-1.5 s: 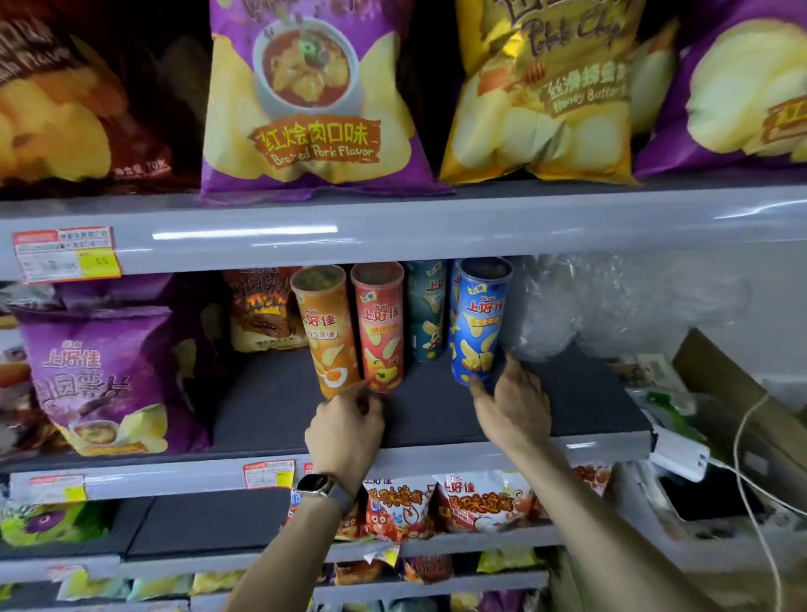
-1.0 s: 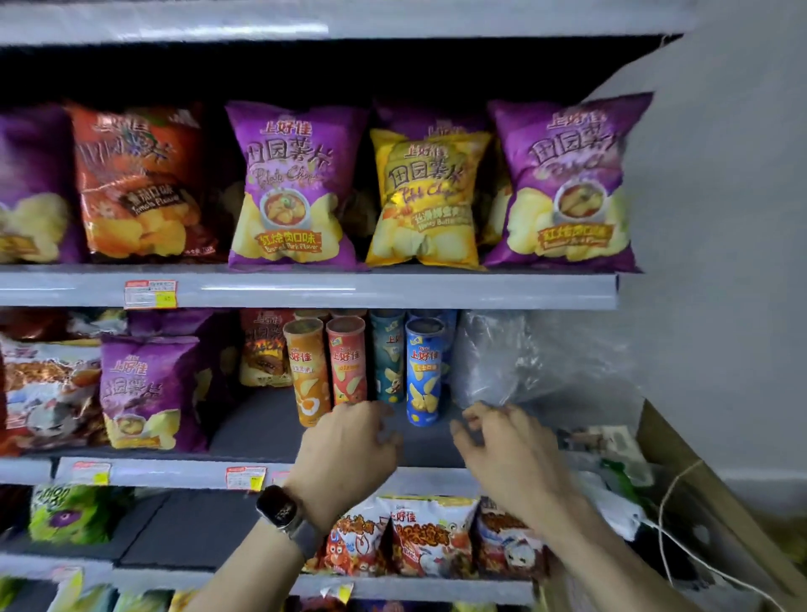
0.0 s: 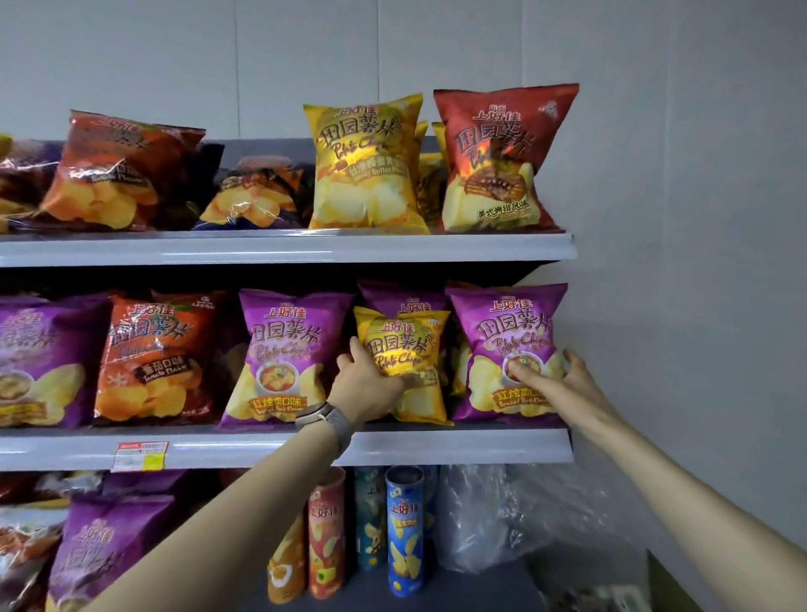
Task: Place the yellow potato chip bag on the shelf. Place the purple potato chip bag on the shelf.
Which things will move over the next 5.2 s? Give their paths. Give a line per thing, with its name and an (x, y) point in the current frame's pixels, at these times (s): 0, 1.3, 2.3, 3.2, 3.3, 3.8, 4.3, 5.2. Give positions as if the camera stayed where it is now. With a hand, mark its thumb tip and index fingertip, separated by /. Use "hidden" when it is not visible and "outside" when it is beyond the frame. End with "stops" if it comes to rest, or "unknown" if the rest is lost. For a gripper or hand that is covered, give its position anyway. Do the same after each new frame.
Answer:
yellow potato chip bag: (403, 363) (358, 360) (495, 354) (512, 359) (512, 359) (514, 361) (514, 361) hidden
purple potato chip bag: (508, 351) (466, 344) (398, 351) stops
left hand: (420, 372)/(351, 335) (369, 372)/(339, 334) (528, 349)/(462, 313) (523, 403)/(485, 347) (518, 404)/(484, 351) (429, 463)/(416, 436) (185, 432)/(185, 422) (55, 360)/outside
right hand: (502, 365)/(560, 349) (449, 371)/(492, 349) (496, 363)/(491, 350) (526, 395)/(532, 375) (537, 399)/(543, 375) (485, 437)/(495, 425) (262, 418)/(277, 397) (117, 366)/(192, 354)

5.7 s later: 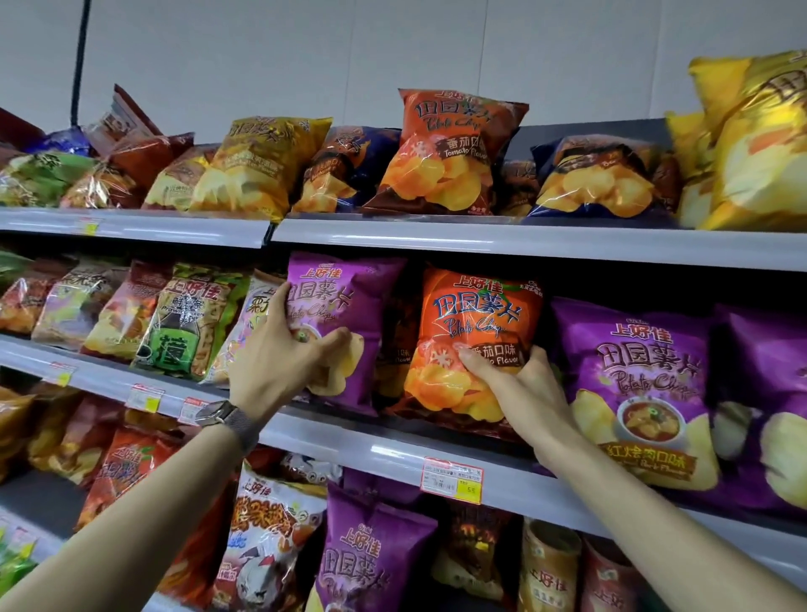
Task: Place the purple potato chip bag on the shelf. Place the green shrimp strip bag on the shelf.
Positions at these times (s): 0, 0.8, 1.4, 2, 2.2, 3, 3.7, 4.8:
purple potato chip bag: (334, 331) (227, 401) (346, 358) (468, 339) (475, 358) (458, 361) stops
orange tomato potato chip bag: (473, 351) (353, 340) (350, 343) stops
left hand: (344, 331)/(290, 284) (226, 409)/(164, 342) (345, 368)/(279, 292) (454, 366)/(423, 289) (454, 394)/(437, 313) (444, 423)/(434, 369) (185, 509)/(176, 485) (179, 305)/(163, 301)
right hand: (464, 350)/(509, 345) (322, 350)/(388, 347) (330, 421)/(378, 356) (464, 380)/(504, 373) (473, 392)/(512, 376) (503, 402)/(514, 395) (276, 461)/(295, 442) (214, 340)/(287, 306)

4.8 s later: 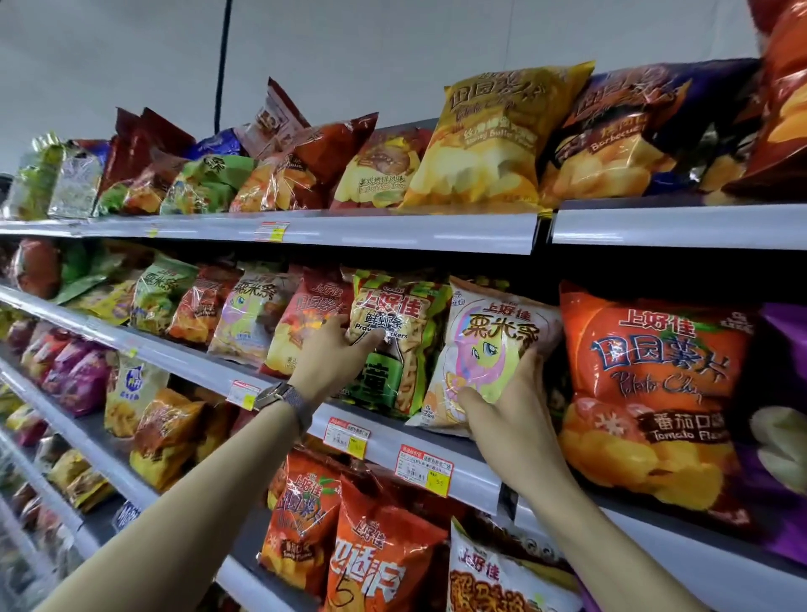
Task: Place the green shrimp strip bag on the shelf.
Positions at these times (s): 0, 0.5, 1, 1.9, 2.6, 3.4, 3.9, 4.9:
green shrimp strip bag: (393, 343) (392, 339) (351, 316) (317, 339) (455, 370) (484, 363) (489, 362) (494, 363)
white corn stick bag: (485, 360) (483, 357) (477, 358) (418, 323) (379, 337) stops
left hand: (384, 326)/(355, 319) (396, 326)/(376, 318) (339, 291)/(323, 274) (289, 322)/(290, 303) (408, 359)/(406, 315) (430, 374)/(429, 316) (433, 372)/(431, 315) (276, 391)/(293, 380)
right hand: (458, 381)/(529, 331) (476, 380)/(544, 329) (476, 372)/(530, 336) (377, 347)/(429, 313) (390, 375)/(455, 353) (459, 379)/(509, 345) (471, 389)/(535, 345) (300, 393)/(345, 389)

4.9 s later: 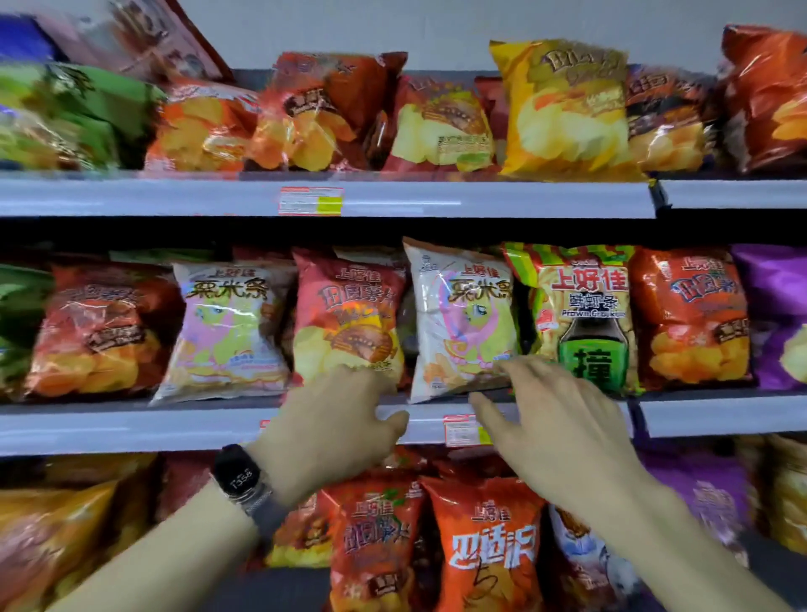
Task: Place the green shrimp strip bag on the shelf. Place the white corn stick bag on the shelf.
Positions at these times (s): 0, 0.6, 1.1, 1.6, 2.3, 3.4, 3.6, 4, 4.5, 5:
white corn stick bag: (227, 331) (227, 331) (240, 314) (158, 319) (173, 339) (336, 321) (338, 322) (331, 321) (337, 326) (337, 326)
red barbecue potato chip bag: (348, 319) (335, 324) (346, 322) (300, 323) (283, 301) (215, 324) stops
left hand: (407, 408)/(393, 389) (189, 344)/(150, 358) (226, 316)/(206, 297) (124, 322)/(114, 323) (124, 350)/(119, 315) (327, 335)/(299, 310) (331, 338)/(312, 316) (317, 368)/(307, 341) (294, 379)/(300, 348) outside
right hand: (476, 396)/(502, 376) (345, 357)/(363, 334) (349, 352)/(383, 339) (301, 346)/(333, 329) (250, 340)/(274, 330) (344, 376)/(367, 337) (350, 373)/(371, 336) (352, 380)/(370, 343) (285, 390)/(304, 347) (75, 392)/(127, 376)

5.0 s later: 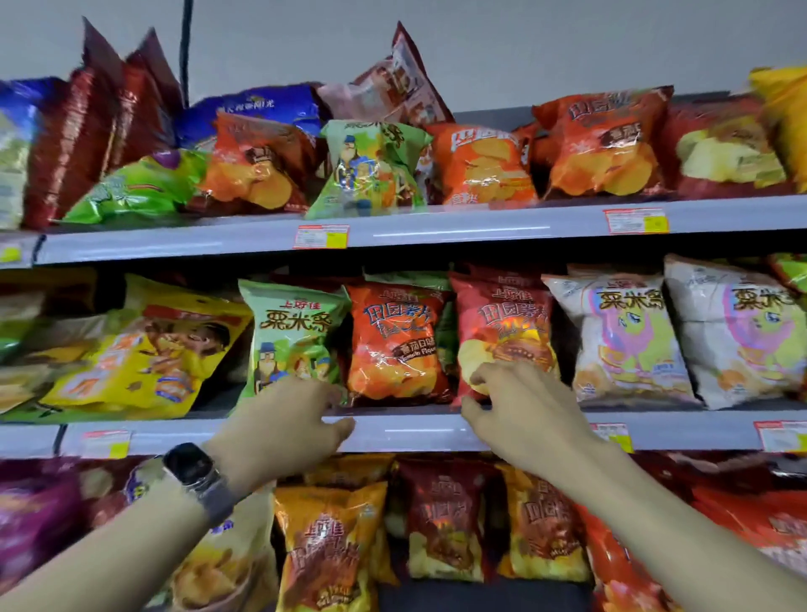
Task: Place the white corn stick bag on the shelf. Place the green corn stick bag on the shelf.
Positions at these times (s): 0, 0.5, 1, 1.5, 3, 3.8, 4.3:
green corn stick bag: (294, 338) (290, 344) (235, 330) (138, 360) (388, 331) stops
orange tomato potato chip bag: (397, 342) (391, 341) (380, 334) (284, 339) stops
left hand: (356, 417)/(337, 411) (289, 358)/(262, 356) (219, 335)/(206, 354) (108, 370)/(97, 391) (377, 343)/(365, 343) (330, 397)/(329, 394) (74, 441)/(78, 438)
right hand: (462, 392)/(476, 380) (385, 362)/(421, 344) (367, 357)/(401, 340) (253, 369)/(296, 344) (405, 361)/(426, 343) (366, 378)/(377, 366) (159, 403)/(193, 398)

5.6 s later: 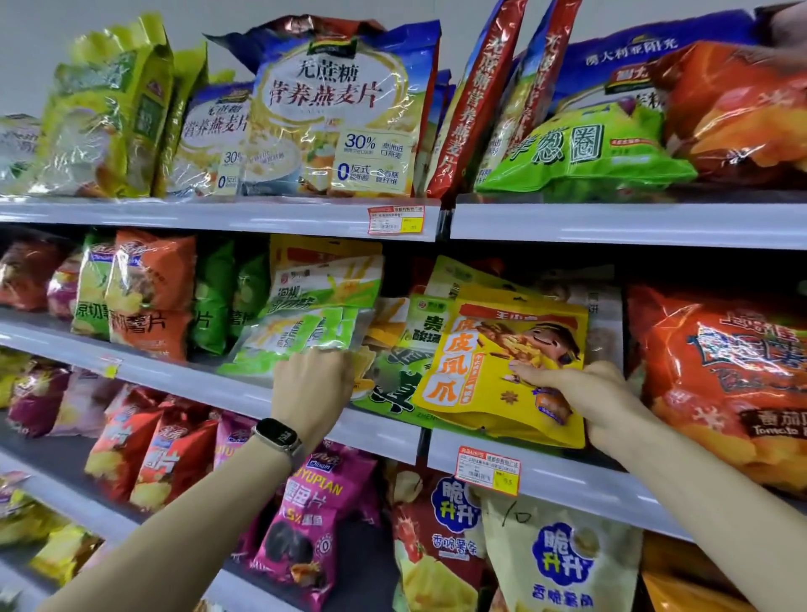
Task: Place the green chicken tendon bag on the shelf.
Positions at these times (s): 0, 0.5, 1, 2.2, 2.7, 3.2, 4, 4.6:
yellow chicken feet bag: (507, 363) (503, 359) (479, 356) (364, 323) (288, 304) (277, 320) (267, 321) (259, 322)
green chicken tendon bag: (309, 318) (315, 322) (307, 320) (177, 367) (119, 397) (54, 431) (263, 334) (478, 337)
left hand: (337, 373)/(329, 387) (347, 369)/(331, 341) (289, 327)/(264, 336) (146, 374)/(168, 373) unknown
right hand: (501, 373)/(524, 381) (498, 365)/(510, 358) (492, 360)/(494, 368) (366, 329)/(388, 322) (278, 317)/(299, 309) (271, 331)/(331, 304) (309, 357)/(338, 329) (525, 375)/(573, 358)

